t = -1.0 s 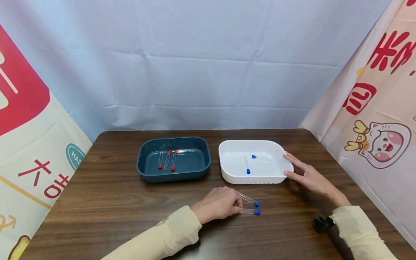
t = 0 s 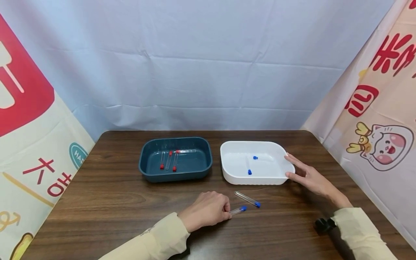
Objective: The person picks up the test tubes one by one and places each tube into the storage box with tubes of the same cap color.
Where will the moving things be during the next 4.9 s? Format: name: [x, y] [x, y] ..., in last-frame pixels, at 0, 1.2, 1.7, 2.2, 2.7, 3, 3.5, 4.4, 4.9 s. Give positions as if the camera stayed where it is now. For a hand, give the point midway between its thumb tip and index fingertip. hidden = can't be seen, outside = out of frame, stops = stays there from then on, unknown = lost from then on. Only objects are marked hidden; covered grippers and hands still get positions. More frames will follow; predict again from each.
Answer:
blue-capped test tube: [235, 212] [221, 208] [219, 207] [217, 207] [218, 207] [218, 208] [217, 208] [218, 207] [225, 199]
left hand: [233, 215] [223, 219] [224, 215] [224, 208] [225, 208] [226, 209] [226, 211] [226, 210] [232, 200]

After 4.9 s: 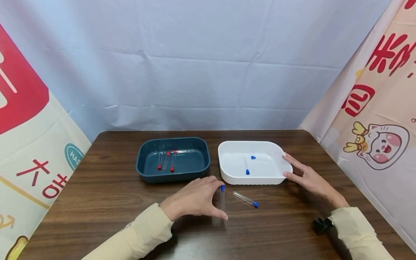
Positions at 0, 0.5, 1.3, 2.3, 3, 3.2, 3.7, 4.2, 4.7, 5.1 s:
blue-capped test tube: [223, 199] [231, 179] [233, 157] [239, 151] [240, 154] [239, 155] [241, 156] [240, 164] stops
left hand: [230, 200] [238, 179] [240, 158] [246, 152] [246, 156] [246, 156] [247, 157] [248, 158] [248, 153] [250, 157]

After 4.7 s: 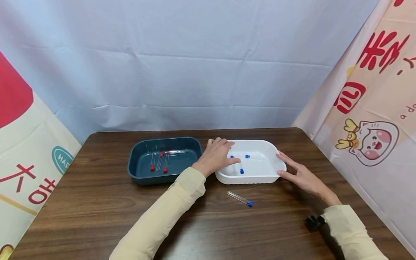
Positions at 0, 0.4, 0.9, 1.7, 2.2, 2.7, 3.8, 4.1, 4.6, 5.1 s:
blue-capped test tube: [240, 199] [240, 199] [240, 199] [240, 199] [240, 199] [240, 199] [239, 204] [236, 205] [228, 207] [220, 208]
left hand: [242, 152] [244, 156] [244, 168] [249, 186] [247, 195] [244, 197] [237, 203] [233, 206] [226, 212] [223, 217]

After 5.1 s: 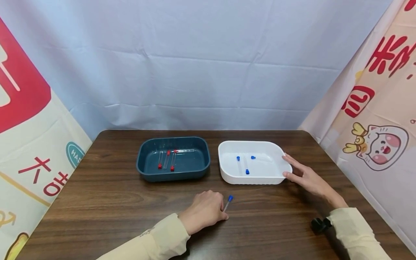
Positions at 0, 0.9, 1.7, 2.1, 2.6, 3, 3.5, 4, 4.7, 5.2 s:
blue-capped test tube: [226, 207] [222, 205] [223, 207] [222, 207] [222, 207] [221, 207] [229, 203] [234, 179] [235, 153] [235, 151]
left hand: [228, 216] [228, 206] [228, 206] [229, 207] [229, 208] [229, 209] [236, 202] [241, 179] [241, 155] [241, 152]

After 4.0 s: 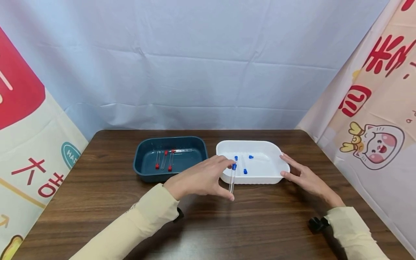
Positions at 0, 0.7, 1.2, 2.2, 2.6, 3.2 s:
blue-capped test tube: [233, 179] [233, 153] [233, 151] [233, 153] [232, 154] [234, 158]
left hand: [240, 179] [239, 155] [239, 152] [239, 153] [239, 155] [241, 159]

